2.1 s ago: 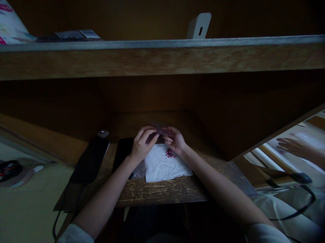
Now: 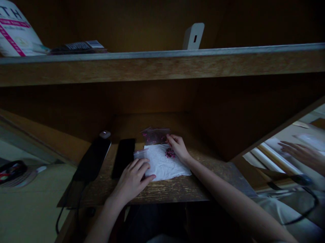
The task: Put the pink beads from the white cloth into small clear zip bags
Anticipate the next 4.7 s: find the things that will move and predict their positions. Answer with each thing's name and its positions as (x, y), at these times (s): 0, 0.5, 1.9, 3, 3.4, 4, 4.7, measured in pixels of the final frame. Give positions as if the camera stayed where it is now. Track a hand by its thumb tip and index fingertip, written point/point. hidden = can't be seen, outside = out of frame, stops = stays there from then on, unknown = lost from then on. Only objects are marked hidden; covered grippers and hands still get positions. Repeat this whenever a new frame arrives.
small clear zip bag: (141, 156) (139, 155) (139, 168) stops
left hand: (152, 174)/(151, 169) (150, 170)/(155, 157) (157, 142)/(156, 137) (142, 123)/(142, 125) (143, 123)/(142, 126) (158, 135)/(150, 122) (156, 136)/(152, 126)
right hand: (167, 135)/(169, 144) (167, 136)/(168, 145) (172, 131)/(171, 134) (159, 134)/(156, 136) (158, 137)/(157, 139) (158, 136)/(162, 138) (155, 140)/(160, 142)

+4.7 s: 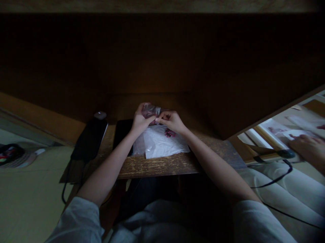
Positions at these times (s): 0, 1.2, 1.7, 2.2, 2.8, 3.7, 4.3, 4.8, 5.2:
small clear zip bag: (151, 113) (150, 115) (150, 114) (152, 114) (160, 112) (159, 114) (159, 113) (157, 112) (157, 110)
left hand: (156, 116)/(151, 106) (154, 113)/(145, 105) (154, 112)/(146, 104) (156, 112)/(153, 106) (160, 115)/(156, 107) (156, 111)/(156, 113) (153, 108)/(151, 111) stops
right hand: (155, 119)/(159, 122) (159, 115)/(159, 114) (161, 113)/(157, 114) (161, 109)/(162, 115) (169, 105)/(163, 107) (166, 106)/(168, 113) (165, 106)/(168, 113) (165, 107)/(167, 113) (163, 109)/(166, 114)

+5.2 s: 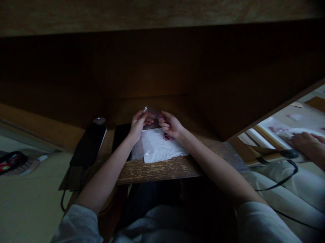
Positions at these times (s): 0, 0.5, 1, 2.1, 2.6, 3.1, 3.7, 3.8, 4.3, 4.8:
small clear zip bag: (154, 114) (154, 115) (155, 115) (155, 121) (151, 128) (137, 133) (142, 143) (143, 144) hidden hidden
left hand: (149, 111)/(148, 115) (150, 112)/(149, 115) (151, 114)/(150, 115) (150, 117)/(148, 113) (151, 116)/(150, 112) (137, 132)/(133, 121) (151, 147)/(150, 137) (154, 147)/(151, 137) (152, 148)/(151, 139) (148, 150)/(150, 138)

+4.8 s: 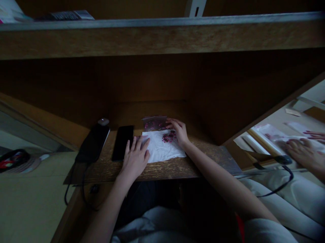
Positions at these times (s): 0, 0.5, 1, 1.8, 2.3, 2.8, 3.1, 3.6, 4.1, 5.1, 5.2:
small clear zip bag: (149, 124) (149, 124) (152, 123) (148, 115) (148, 119) (149, 120) (150, 121) (151, 120) (150, 120) (152, 118) (154, 119)
left hand: (147, 151)/(150, 140) (152, 146)/(150, 132) (155, 129)/(154, 126) (141, 111)/(143, 114) (139, 111)/(141, 114) (155, 122)/(149, 117) (155, 123)/(150, 117) (152, 124)/(151, 115) (150, 123)/(148, 114) (154, 121)/(152, 115) (155, 121)/(151, 112)
right hand: (171, 121)/(167, 121) (172, 120)/(169, 117) (176, 118)/(173, 116) (161, 115)/(160, 116) (157, 121)/(156, 123) (155, 124)/(157, 127) (154, 126)/(155, 129) (155, 125)/(156, 129) (159, 124)/(159, 127) (160, 116)/(160, 119) (162, 115)/(161, 117)

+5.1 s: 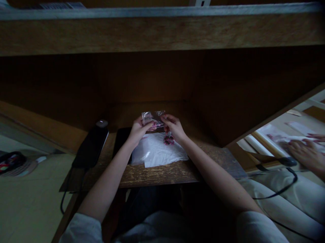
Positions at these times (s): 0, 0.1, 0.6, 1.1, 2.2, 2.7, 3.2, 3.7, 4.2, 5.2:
small clear zip bag: (153, 119) (155, 121) (162, 123) (159, 122) (150, 136) (145, 146) (144, 145) (144, 147) (141, 150) (141, 150)
left hand: (155, 123)/(152, 117) (156, 123)/(152, 114) (158, 126)/(159, 122) (153, 121)/(155, 120) (144, 143)/(147, 143) (154, 158)/(148, 150) (149, 153)/(143, 142) (148, 155)/(144, 145) (163, 125)/(161, 122) (161, 130)/(162, 129)
right hand: (161, 118)/(161, 120) (163, 117)/(162, 119) (167, 116)/(165, 118) (165, 117)/(166, 122) (171, 113)/(173, 119) (178, 110)/(178, 117) (174, 112)/(173, 120) (169, 115)/(170, 123) (166, 117)/(167, 124) (169, 114)/(161, 123)

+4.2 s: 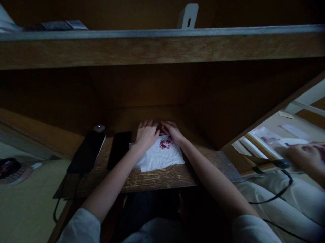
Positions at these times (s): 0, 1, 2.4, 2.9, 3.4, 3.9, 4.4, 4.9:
small clear zip bag: (152, 128) (152, 126) (154, 119) (157, 122) (155, 123) stops
left hand: (158, 129)/(157, 126) (157, 135)/(158, 133) (144, 118)/(143, 121) (156, 126)/(153, 125) (159, 129)/(153, 121) (156, 128)/(154, 119) (155, 128)/(156, 128) (155, 128)/(155, 127)
right hand: (161, 121)/(163, 128) (164, 119)/(157, 128) (163, 123)/(162, 127) (160, 125)/(161, 128) (158, 126)/(160, 129) (158, 126)/(160, 129) (157, 126)/(159, 130) (156, 128)/(156, 131)

